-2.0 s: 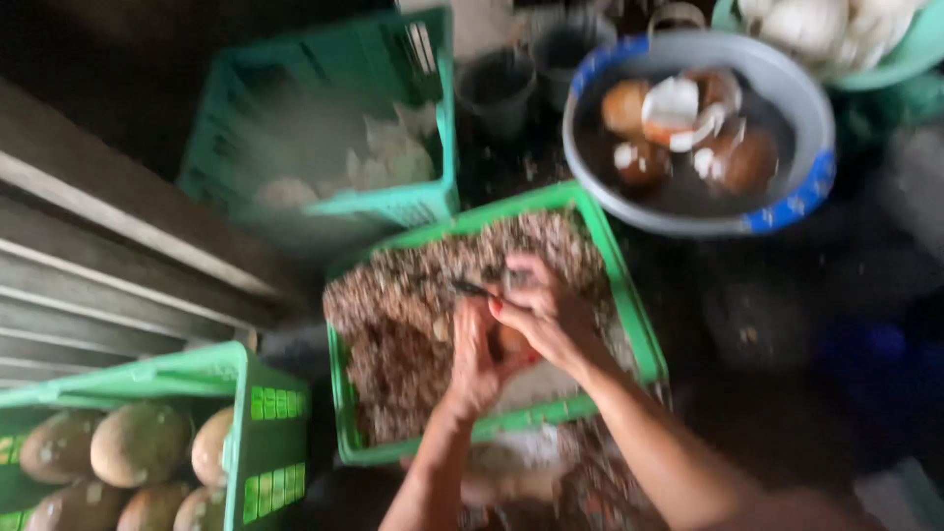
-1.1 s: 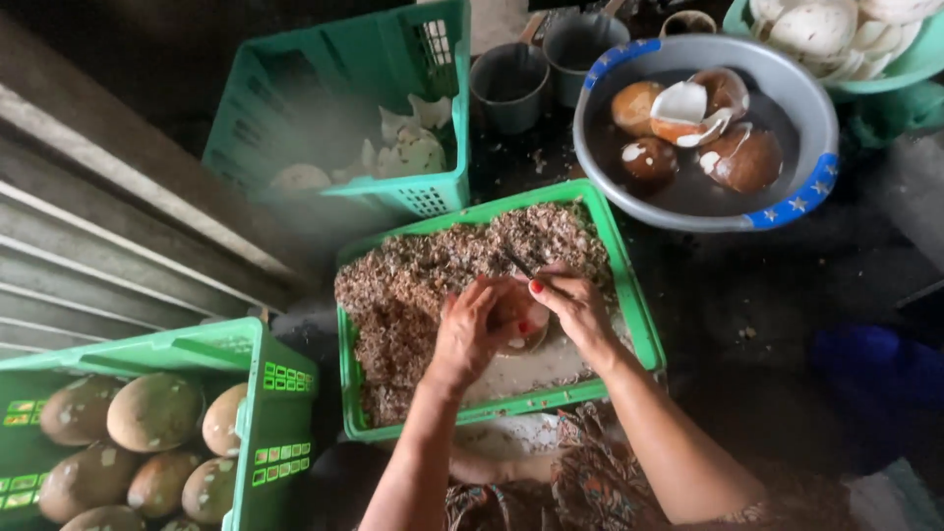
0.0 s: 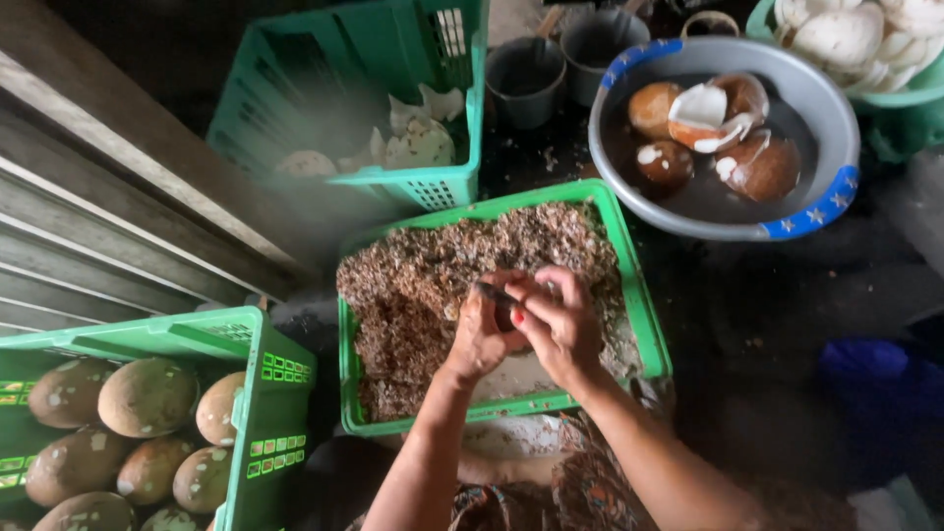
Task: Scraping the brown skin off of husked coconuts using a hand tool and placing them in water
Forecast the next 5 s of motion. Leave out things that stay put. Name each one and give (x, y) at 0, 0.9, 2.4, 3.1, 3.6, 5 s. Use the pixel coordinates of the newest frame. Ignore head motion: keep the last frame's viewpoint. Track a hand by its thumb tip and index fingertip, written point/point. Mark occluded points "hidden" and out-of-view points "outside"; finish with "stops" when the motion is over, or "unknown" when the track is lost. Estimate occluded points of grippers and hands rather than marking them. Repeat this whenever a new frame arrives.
metal hand peeler: (499, 296) (512, 299) (556, 277) (546, 281) (502, 284) (556, 271)
small coconut piece: (506, 316) hidden (525, 319) (519, 316) (515, 321) (527, 319)
left hand: (538, 333)/(520, 280) (551, 333)/(537, 292) (546, 353)/(530, 288) (548, 335)/(522, 302) (547, 337)/(517, 308) (554, 344)/(517, 310)
right hand: (517, 311)/(512, 296) (507, 324)/(514, 320) (550, 273)/(542, 282) (536, 279)/(536, 271) (512, 303)/(516, 289) (551, 272)/(544, 273)

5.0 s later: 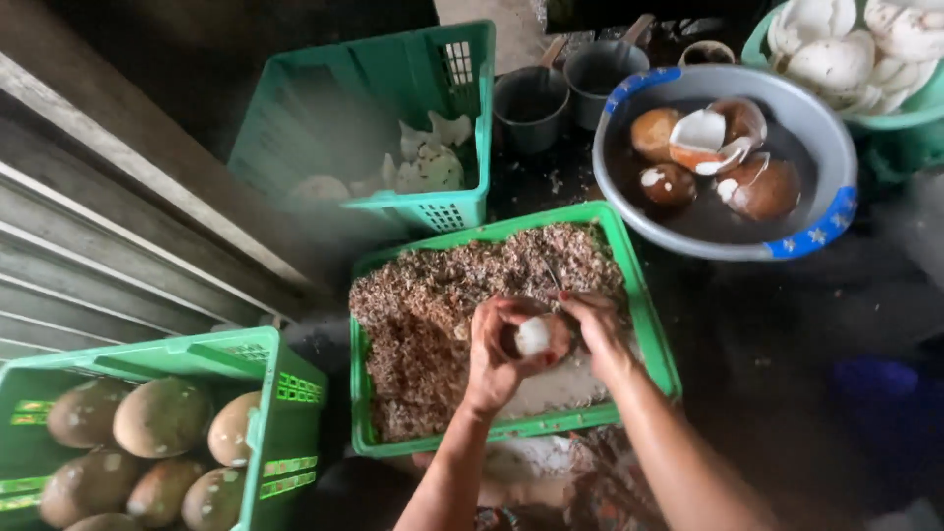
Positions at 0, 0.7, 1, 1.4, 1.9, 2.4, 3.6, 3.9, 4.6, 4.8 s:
metal hand peeler: (559, 288) (567, 302) (572, 293) (505, 290) (563, 269) (769, 258) (707, 244) (711, 251) stops
small coconut piece: (531, 335) (524, 330) (522, 326) (524, 331) (531, 331) (685, 209) hidden hidden hidden hidden
cracked coconut half with brown skin: (705, 140) (705, 140) (705, 140) (705, 140) (705, 140) (705, 140) (705, 140) (705, 140) (685, 170) (646, 198)
left hand: (558, 360)/(521, 327) (548, 349)/(530, 310) (549, 352)/(532, 309) (551, 352)/(518, 302) (557, 352)/(515, 305) (698, 228)/(701, 190) (477, 140)/(407, 121) (625, 199)/(624, 161) (673, 153)/(675, 154) (614, 187)/(623, 179)
right hand: (554, 289)/(547, 289) (555, 308)/(547, 300) (551, 299)/(544, 296) (520, 317)/(522, 313) (570, 277)/(566, 281) (800, 247)/(778, 242) (721, 236)/(707, 230) (731, 237)/(715, 231) (746, 237)/(729, 228) (736, 240)/(720, 227)

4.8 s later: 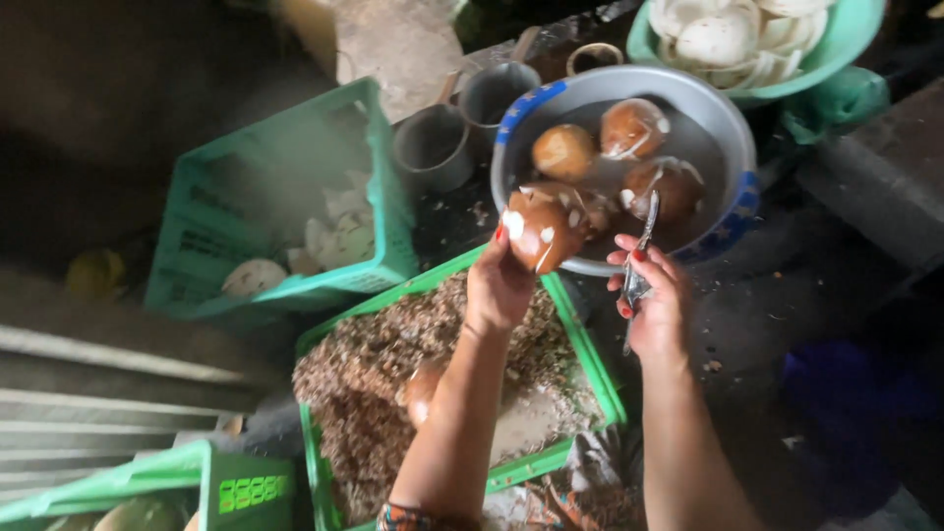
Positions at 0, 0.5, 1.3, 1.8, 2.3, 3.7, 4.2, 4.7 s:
metal hand peeler: (640, 258) (577, 268) (549, 358) (566, 384) stops
cracked coconut half with brown skin: (543, 226) (524, 317) (466, 404) (439, 402) (371, 432) (299, 449) (333, 440) (371, 429)
left hand: (503, 225)/(514, 212) (504, 328)/(510, 305) (488, 421)/(464, 393) (465, 434)/(448, 423) (331, 452)/(368, 395) (263, 471)/(301, 429) unknown
right hand: (635, 254)/(623, 238) (570, 289)/(553, 257) (531, 342)/(536, 324) (508, 335)/(481, 322) (472, 402)/(457, 371) (603, 239)/(618, 233) (602, 231)/(608, 242) (587, 355)/(606, 321)

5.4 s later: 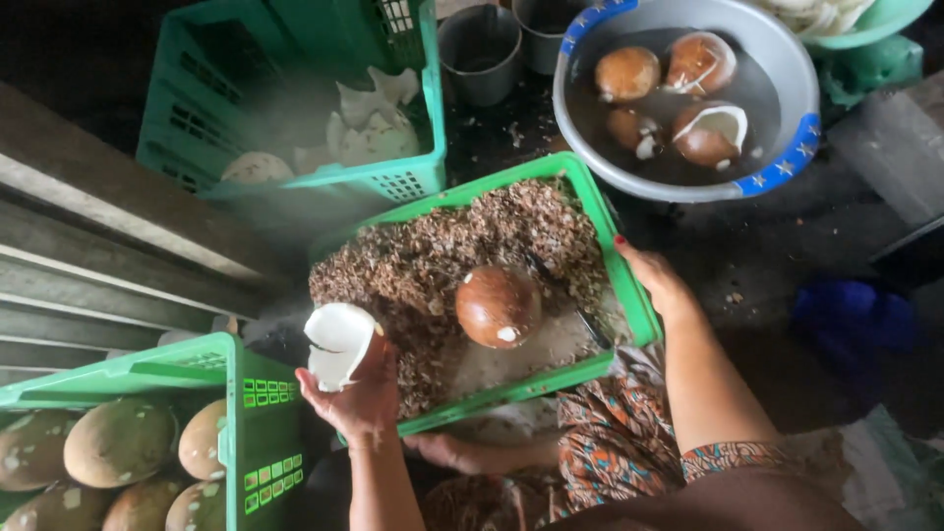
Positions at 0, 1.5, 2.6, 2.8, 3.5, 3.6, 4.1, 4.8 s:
dark-handled knife: hidden (431, 358) (438, 365) (433, 349) (430, 376) (435, 376) (438, 379) (461, 350)
cracked coconut half with brown skin: (345, 347) (381, 346) (389, 320) (394, 317) (388, 322) (389, 321) (400, 321) (339, 320)
left hand: (301, 371)/(334, 329) (370, 340)/(349, 305) (397, 310)/(370, 283) (398, 310)/(372, 280) (384, 325)/(368, 283) (388, 326)/(375, 280) (391, 325)/(379, 287) (287, 345)/(314, 314)
right hand: (616, 240)/(624, 252) (487, 342)/(472, 332) (476, 354)/(477, 358) (477, 330)/(471, 329) (464, 360)/(448, 353) (469, 358)/(455, 336) (469, 359)/(457, 342) (516, 339)/(488, 322)

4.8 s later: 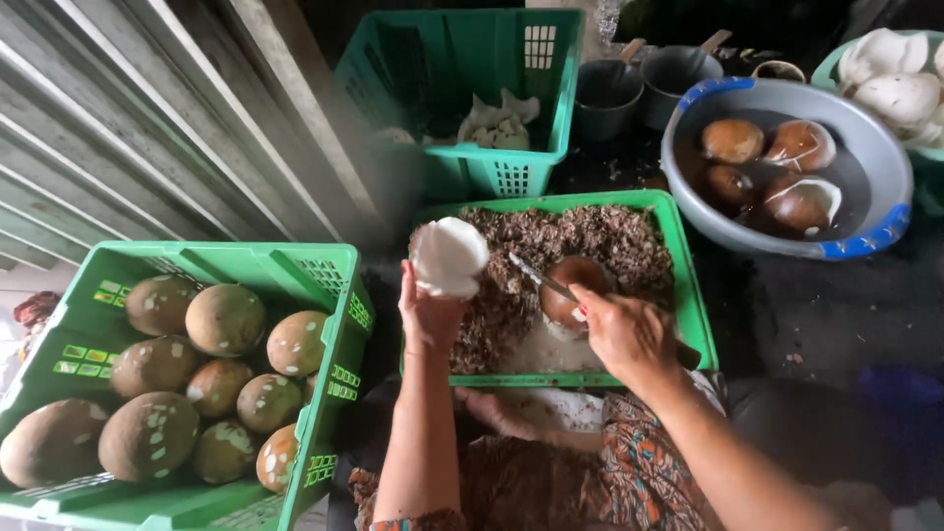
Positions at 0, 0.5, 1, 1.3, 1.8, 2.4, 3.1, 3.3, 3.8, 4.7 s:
dark-handled knife: (561, 291) (545, 284) (530, 294) (541, 288) (541, 285) (538, 246) (727, 280) (753, 286) (804, 335) (804, 335)
cracked coconut half with brown skin: (448, 257) (497, 266) (497, 272) (485, 265) (487, 257) (487, 233) (485, 257) (521, 253) (592, 268) (583, 266)
left hand: (404, 261)/(429, 246) (501, 257)/(478, 234) (497, 251)/(481, 242) (502, 246)/(475, 235) (506, 242)/(474, 225) (497, 245)/(475, 205) (443, 251)/(469, 242) (476, 238)/(505, 237) (576, 279)/(575, 226) (609, 293)/(590, 230)
right hand: (594, 314)/(572, 295) (560, 298)/(545, 275) (535, 287)/(551, 313) (549, 274)/(559, 281) (533, 283)/(572, 314) (552, 263)/(542, 259) (729, 285)/(723, 280) (764, 291)/(753, 277) (590, 260)/(596, 255) (668, 291)/(667, 278)

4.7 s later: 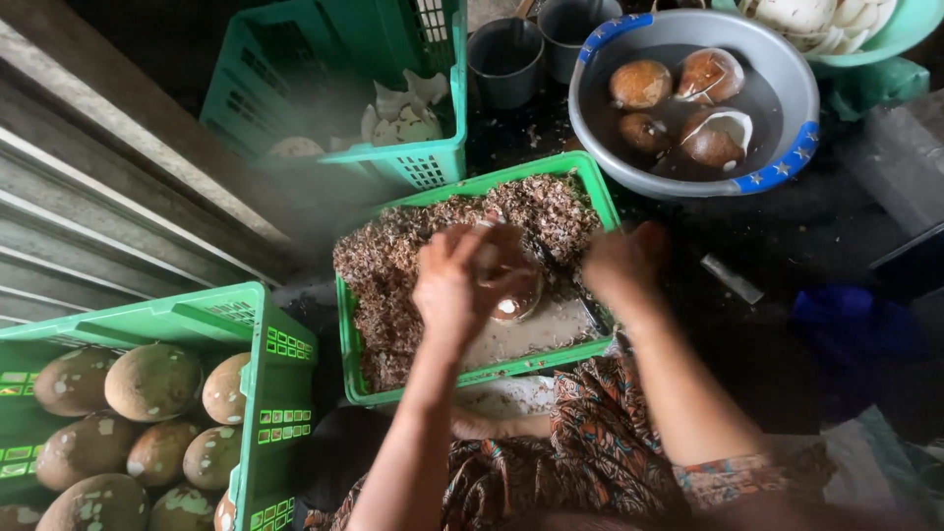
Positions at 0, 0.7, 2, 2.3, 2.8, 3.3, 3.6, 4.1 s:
metal hand peeler: (586, 307) (566, 245) hidden hidden hidden hidden hidden hidden
dark-handled knife: (733, 279) (733, 279) hidden (708, 237) (522, 242) (532, 253) (492, 290) (489, 267)
cracked coconut half with brown skin: (494, 263) (509, 272) (505, 282) (496, 275) (498, 284) stops
left hand: (527, 284)/(493, 223) (542, 310)/(483, 242) (514, 321)/(499, 234) (544, 294)/(467, 261) (546, 320)/(469, 267) (530, 324)/(487, 243) (533, 320)/(497, 252) (529, 318)/(487, 252)
right hand: (601, 259)/(599, 245) (570, 249)/(569, 248) (692, 267)/(688, 217) (736, 266)/(742, 280) (533, 262)/(531, 246) (549, 280)/(547, 258) (519, 304)/(527, 261) (507, 275)/(520, 249)

